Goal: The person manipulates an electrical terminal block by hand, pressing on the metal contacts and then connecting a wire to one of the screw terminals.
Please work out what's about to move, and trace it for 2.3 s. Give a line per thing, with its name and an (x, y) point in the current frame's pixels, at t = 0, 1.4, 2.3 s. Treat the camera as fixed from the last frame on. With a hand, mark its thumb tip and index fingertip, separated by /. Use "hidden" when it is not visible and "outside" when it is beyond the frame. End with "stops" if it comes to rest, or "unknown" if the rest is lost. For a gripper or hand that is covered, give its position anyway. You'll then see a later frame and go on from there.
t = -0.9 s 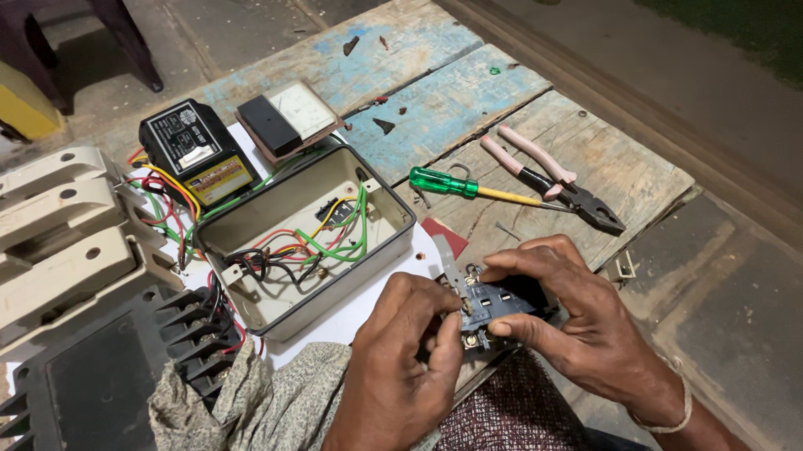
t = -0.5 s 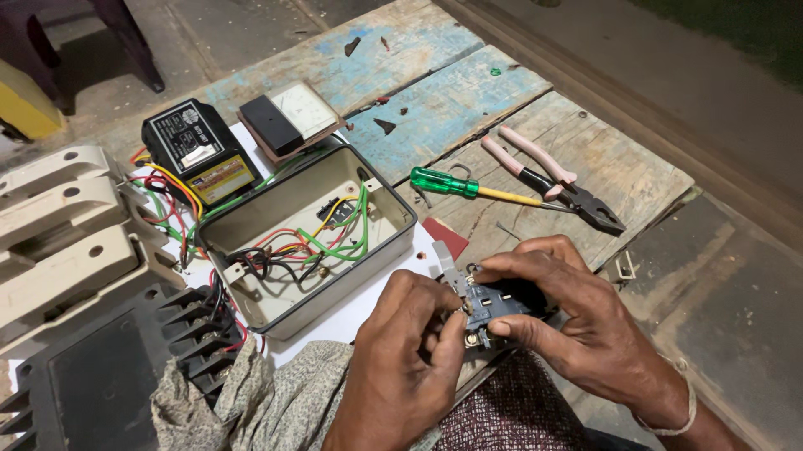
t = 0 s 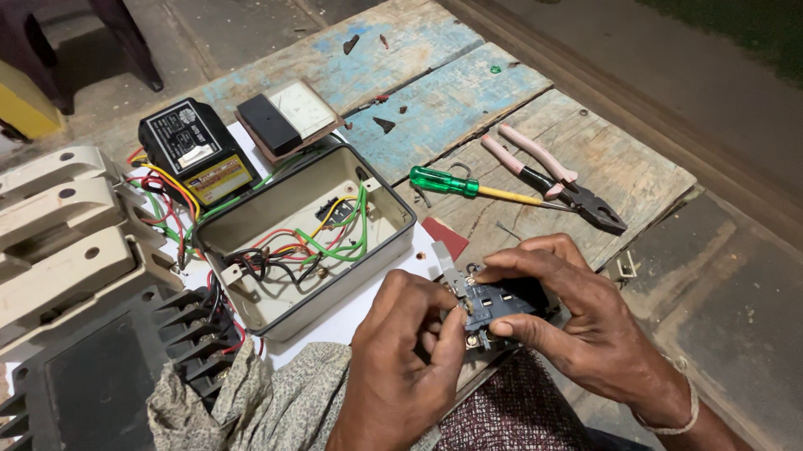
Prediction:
black relay block with metal contacts: (504, 299) (533, 215) (553, 227)
left hand: (462, 316)/(451, 306) (494, 213)/(501, 186) (476, 228)/(480, 218)
right hand: (494, 330)/(485, 262) (527, 235)/(525, 169) (567, 241)/(568, 176)

